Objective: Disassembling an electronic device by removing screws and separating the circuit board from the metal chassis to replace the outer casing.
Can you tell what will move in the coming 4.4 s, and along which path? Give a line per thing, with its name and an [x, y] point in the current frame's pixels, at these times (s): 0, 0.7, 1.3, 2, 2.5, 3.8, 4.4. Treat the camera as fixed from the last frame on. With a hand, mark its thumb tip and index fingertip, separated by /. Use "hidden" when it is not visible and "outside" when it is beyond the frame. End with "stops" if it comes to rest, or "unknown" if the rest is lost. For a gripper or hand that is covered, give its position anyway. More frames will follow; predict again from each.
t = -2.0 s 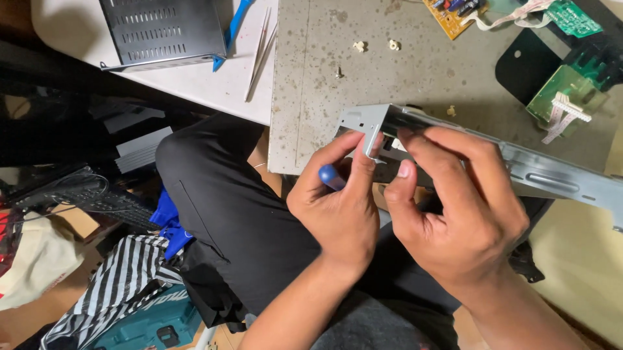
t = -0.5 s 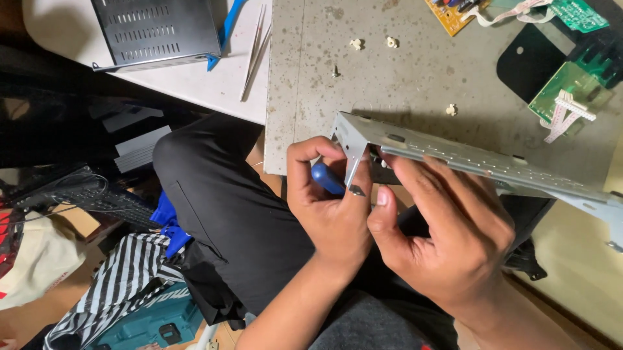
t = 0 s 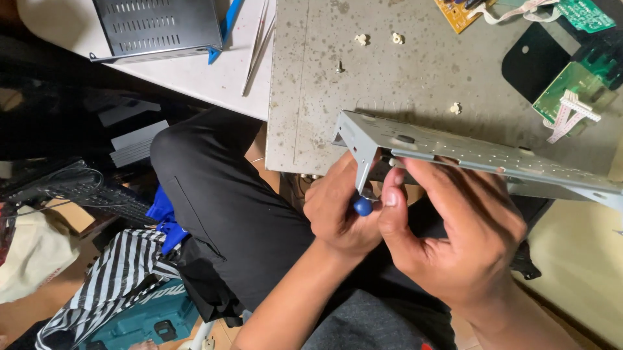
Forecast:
metal chassis with circuit board: [477, 160] [477, 154] [479, 154] [484, 164] [472, 164] [494, 134] [503, 141]
blue-handled screwdriver: [363, 205] [371, 198] [346, 187] [359, 202] [360, 203] [315, 169] [363, 161]
left hand: [396, 177]/[375, 160] [391, 181]/[384, 181] [388, 167]/[388, 169] [384, 171]/[370, 159] [391, 187]/[367, 164] [366, 155]/[328, 120] [380, 146]/[396, 126]
right hand: [401, 184]/[402, 164] [403, 189]/[409, 154] [396, 192]/[411, 153] [399, 199]/[408, 163] [400, 199]/[410, 167] [439, 131]/[448, 126] [424, 136]/[443, 149]

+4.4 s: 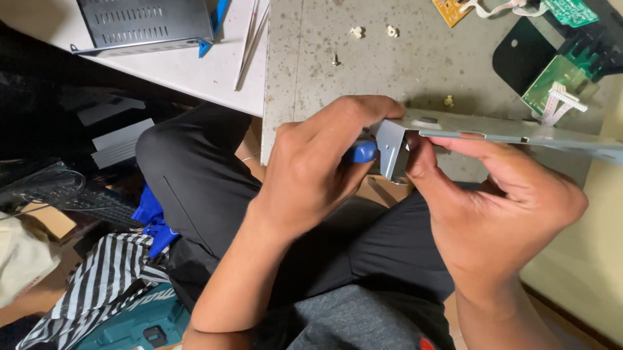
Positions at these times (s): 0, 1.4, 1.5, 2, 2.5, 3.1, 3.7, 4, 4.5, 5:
metal chassis with circuit board: [496, 130] [486, 134] [484, 134] [486, 134] [489, 131] [493, 122] [505, 123] [506, 122] [499, 125] [492, 133]
blue-handled screwdriver: [360, 153] [362, 148] [361, 147] [364, 143] [367, 141] [369, 144] [369, 136] [370, 137] [369, 140] [368, 147]
left hand: [378, 137]/[393, 117] [366, 138]/[387, 118] [366, 138]/[388, 118] [348, 147]/[390, 119] [352, 150]/[385, 117] [370, 148]/[382, 122] [358, 140]/[393, 119] [360, 141]/[398, 114] [360, 150]/[398, 119] [383, 140]/[400, 121]
right hand: [417, 127]/[437, 140] [416, 162]/[424, 156] [419, 155]/[419, 158] [416, 169]/[429, 152] [426, 140]/[427, 152] [409, 132]/[425, 149] [400, 146]/[420, 159] [424, 157]/[413, 144] [423, 176]/[412, 156] [432, 171]/[420, 171]

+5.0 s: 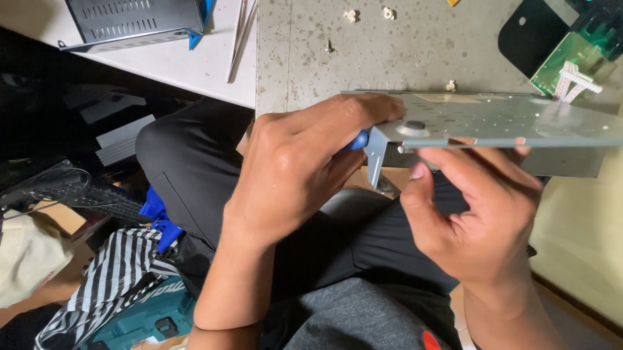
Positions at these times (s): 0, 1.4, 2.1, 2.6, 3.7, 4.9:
metal chassis with circuit board: [492, 122] [496, 113] [500, 108] [507, 109] [509, 104] [539, 101]
blue-handled screwdriver: [358, 141] [359, 134] [365, 133] [361, 125] [372, 144] [371, 173]
left hand: [373, 133]/[391, 112] [350, 128]/[392, 111] [348, 140]/[390, 112] [344, 141]/[394, 94] [366, 108]/[368, 117] [381, 126]/[390, 123]
right hand: [429, 164]/[417, 165] [429, 146]/[421, 147] [421, 148]/[421, 153] [399, 120]/[413, 136] [392, 117]/[417, 117] [422, 120]/[424, 116]

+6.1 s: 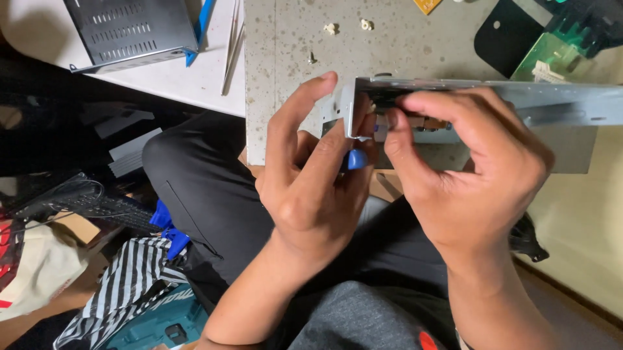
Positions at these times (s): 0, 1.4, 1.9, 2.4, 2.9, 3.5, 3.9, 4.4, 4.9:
metal chassis with circuit board: [482, 91] [494, 143] [504, 146] [502, 143] [495, 144] [502, 144] [502, 132] [507, 135] [505, 140]
blue-handled screwdriver: [355, 159] [321, 156] [327, 149] [325, 136] [330, 133] [330, 136] [328, 123] [325, 127] [322, 156]
left hand: [346, 125]/[360, 119] [341, 130]/[355, 140] [355, 128]/[354, 131] [359, 115]/[359, 159] [352, 120]/[341, 168] [357, 120]/[343, 177] [356, 96]/[366, 140] [355, 104]/[365, 153] [347, 122]/[362, 144]
right hand: [404, 101]/[404, 103] [373, 139]/[371, 136] [377, 142]/[380, 136] [385, 150]/[383, 130] [371, 167]/[386, 133] [371, 168]/[388, 125] [380, 156]/[388, 115] [389, 165]/[388, 119] [370, 186]/[387, 119]

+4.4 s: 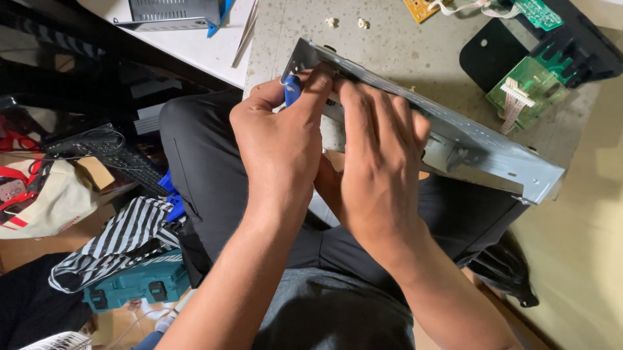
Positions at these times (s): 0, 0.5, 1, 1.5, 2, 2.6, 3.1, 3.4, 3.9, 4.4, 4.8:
metal chassis with circuit board: [432, 119] [429, 122] [432, 117] [443, 104] [447, 94] [441, 92] [443, 96] [446, 97] [448, 100] [447, 81] [444, 94]
blue-handled screwdriver: [291, 91] [283, 114] [272, 100] [252, 33] [305, 20] [300, 27] stops
small white plastic clip: [363, 23] [363, 23] [363, 23] [363, 23] [363, 23] [363, 23] [363, 23] [352, 27] [325, 37] [281, 53] [287, 64]
left hand: [319, 76]/[317, 117] [304, 85]/[318, 111] [319, 101]/[307, 55] [258, 51]/outside [287, 21]/[317, 2] [321, 96]/[330, 61] [355, 29]/[363, 19] [353, 24]/[363, 32] [251, 6]/outside [272, 52]/[270, 41] [267, 37]/[272, 36]
right hand: [322, 120]/[337, 89] [307, 137]/[335, 88] [334, 104]/[335, 87] [342, 94]/[340, 93] [346, 93]/[343, 94] [340, 96]/[343, 93] [343, 95]/[341, 102] [350, 92]/[345, 100] [352, 102]/[348, 101] [388, 86]/[388, 81] [359, 84]/[361, 82]

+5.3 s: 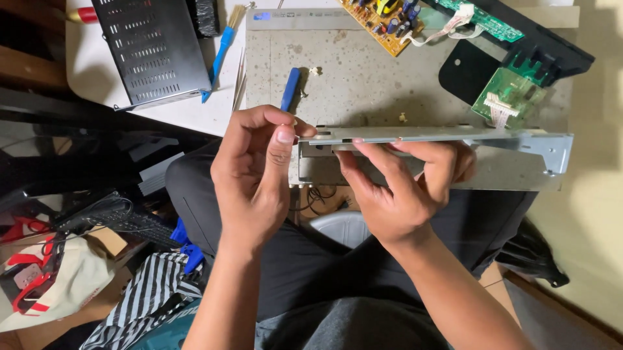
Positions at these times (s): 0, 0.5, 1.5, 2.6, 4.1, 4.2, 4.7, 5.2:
metal chassis with circuit board: [428, 138] [437, 127] [438, 120] [438, 120] [442, 121] [436, 125] [426, 129] [424, 133]
small white plastic clip: [295, 138] [305, 102] hidden [450, 154] hidden hidden hidden hidden
left hand: [285, 131]/[290, 121] [295, 108]/[299, 99] [303, 116]/[307, 112] [432, 180]/[432, 177] [379, 135]/[369, 142] [376, 132]/[367, 149] [346, 131]/[357, 150] [343, 131]/[358, 150]
right hand: [342, 143]/[358, 143] [355, 137]/[374, 132] [488, 116]/[492, 83] [450, 157]/[462, 145] [456, 129]/[467, 136] [456, 130]/[476, 148] [452, 124]/[492, 144] [447, 126]/[479, 144]

